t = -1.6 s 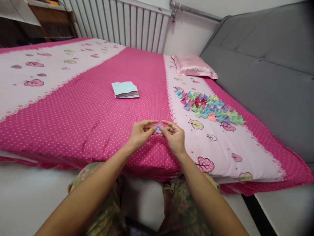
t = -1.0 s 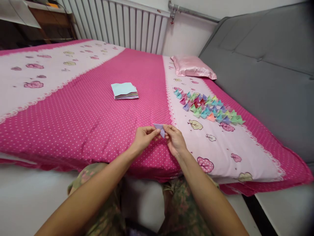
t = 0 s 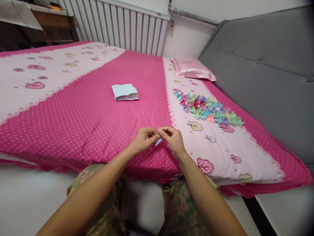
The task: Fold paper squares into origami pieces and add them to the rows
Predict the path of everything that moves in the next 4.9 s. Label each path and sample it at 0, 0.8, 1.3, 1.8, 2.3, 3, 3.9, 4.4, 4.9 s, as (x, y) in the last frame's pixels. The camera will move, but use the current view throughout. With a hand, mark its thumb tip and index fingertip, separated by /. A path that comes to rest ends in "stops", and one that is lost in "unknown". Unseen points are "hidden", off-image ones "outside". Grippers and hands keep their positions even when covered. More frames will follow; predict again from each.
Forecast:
purple origami paper: (158, 138) (162, 134) (160, 135) (157, 137) (155, 134) (162, 129) (161, 131) (163, 131) (164, 132)
left hand: (162, 136)/(158, 141) (163, 132)/(163, 134) (162, 135)/(161, 134) (159, 135)/(160, 138) (153, 131)/(159, 127) (161, 136)/(163, 133) (165, 138)/(162, 141) stops
right hand: (159, 131)/(159, 131) (164, 126)/(163, 127) (162, 128)/(160, 128) (158, 131)/(155, 127) (157, 132)/(156, 128) (161, 129)/(162, 127) (163, 128)/(163, 134) (159, 132)/(159, 132) (157, 132)/(157, 133)

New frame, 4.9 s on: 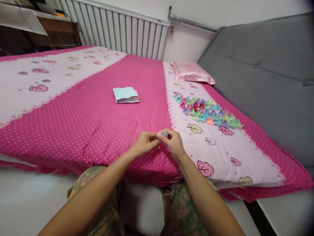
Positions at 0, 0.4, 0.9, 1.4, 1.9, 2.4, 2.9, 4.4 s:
purple origami paper: (164, 134) (159, 130) (160, 132) (159, 136) (159, 133) (156, 133) (157, 135) (156, 137)
left hand: (163, 141)/(161, 145) (163, 135)/(161, 137) (165, 139)/(160, 142) (165, 142)/(161, 144) (161, 138)/(159, 136) (157, 135)/(156, 134) (157, 135)/(156, 136) (154, 138)/(156, 138)

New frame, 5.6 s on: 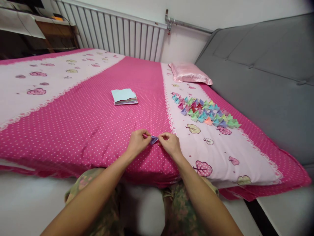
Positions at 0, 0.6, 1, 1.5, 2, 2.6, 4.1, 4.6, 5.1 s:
purple origami paper: (154, 140) (153, 139) (152, 139) (153, 139) (153, 137) (151, 132) (153, 140) (153, 141) (151, 142)
left hand: (149, 137)/(151, 138) (144, 137)/(145, 137) (145, 137)/(146, 137) (146, 137)/(150, 134) (152, 140)/(153, 135) (153, 134)/(151, 130) (156, 140)/(154, 138) (153, 140)/(151, 135) (152, 142)/(150, 135)
right hand: (160, 137)/(158, 138) (162, 138)/(157, 138) (159, 140)/(154, 140) (158, 144)/(152, 141) (161, 141)/(155, 134) (152, 139)/(151, 138) (154, 140)/(155, 135) (153, 141)/(151, 137) (154, 141)/(151, 137)

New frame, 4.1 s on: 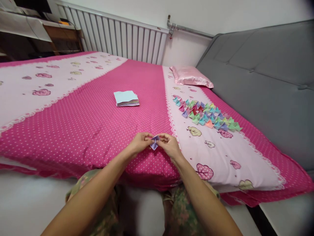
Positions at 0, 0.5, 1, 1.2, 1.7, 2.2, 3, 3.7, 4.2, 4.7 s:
left hand: (157, 142)/(156, 140) (155, 142)/(152, 137) (153, 144)/(151, 137) (154, 143)/(151, 137) (154, 136)/(151, 136) (156, 134)/(158, 136) (153, 142)/(157, 135) (152, 137)/(156, 137) stops

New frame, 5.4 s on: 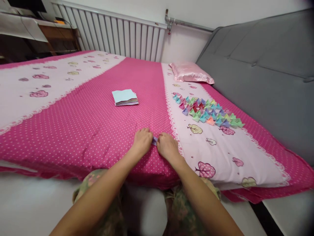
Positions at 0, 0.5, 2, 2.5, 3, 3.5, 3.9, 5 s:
left hand: (151, 136)/(151, 139) (143, 130)/(149, 129) (144, 130)/(146, 133) (149, 128)/(149, 130) (150, 136)/(151, 136) (150, 136)/(151, 137) (150, 136)/(151, 138) (148, 137)/(150, 140)
right hand: (159, 141)/(158, 141) (157, 147)/(158, 135) (151, 131)/(150, 129) (163, 136)/(161, 131) (158, 137)/(157, 137) (157, 136)/(156, 136) (155, 137)/(155, 137) (156, 139)/(157, 140)

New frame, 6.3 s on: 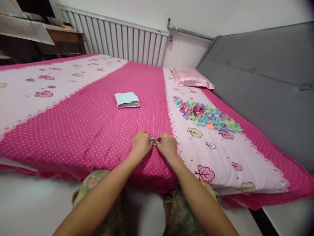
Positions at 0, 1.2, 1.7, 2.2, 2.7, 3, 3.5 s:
purple origami paper: (154, 140) (154, 141) (155, 140) (154, 139) (178, 127) (202, 130) (252, 133)
left hand: (152, 140)/(149, 141) (152, 140)/(149, 141) (151, 136)/(152, 134) (135, 126)/(134, 123) (147, 130)/(139, 124) stops
right hand: (156, 140)/(157, 141) (158, 140)/(158, 141) (160, 145)/(157, 138) (161, 142)/(159, 141) (186, 132)/(183, 131) (209, 136)/(206, 135) (260, 139)/(256, 137)

